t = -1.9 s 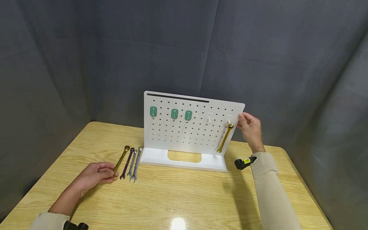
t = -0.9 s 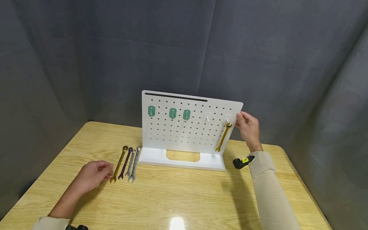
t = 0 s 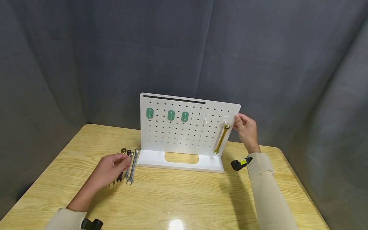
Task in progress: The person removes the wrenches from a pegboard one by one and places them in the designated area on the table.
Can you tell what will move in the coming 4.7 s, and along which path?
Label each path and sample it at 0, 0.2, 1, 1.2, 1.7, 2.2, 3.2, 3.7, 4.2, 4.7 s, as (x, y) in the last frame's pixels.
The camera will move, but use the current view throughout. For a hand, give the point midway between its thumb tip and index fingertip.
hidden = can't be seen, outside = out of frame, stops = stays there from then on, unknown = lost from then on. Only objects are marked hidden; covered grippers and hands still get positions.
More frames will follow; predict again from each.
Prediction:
left hand: (135, 157) (144, 157) (187, 161) (195, 159) (206, 154) (209, 143) (213, 142) (217, 144) (221, 148) (217, 153)

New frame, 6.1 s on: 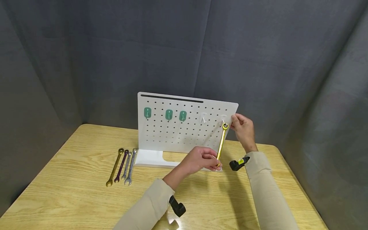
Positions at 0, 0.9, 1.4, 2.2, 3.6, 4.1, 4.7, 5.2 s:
gold combination wrench: (221, 144) (224, 143) (224, 140) (218, 142) (172, 152) (151, 158) (123, 157) (117, 160)
left hand: (217, 158) (221, 157) (220, 156) (212, 159) (169, 169) (149, 173) (125, 169) (113, 166)

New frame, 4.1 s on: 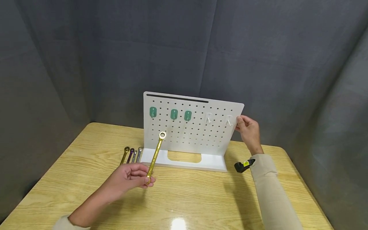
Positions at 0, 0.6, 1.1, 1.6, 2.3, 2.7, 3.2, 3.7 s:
gold combination wrench: (155, 157) (129, 155) (122, 159) (115, 159) (110, 161) (110, 163) (113, 165) (113, 165)
left hand: (153, 172) (130, 167) (119, 164) (111, 164) (107, 167) (108, 168) (110, 168) (112, 168)

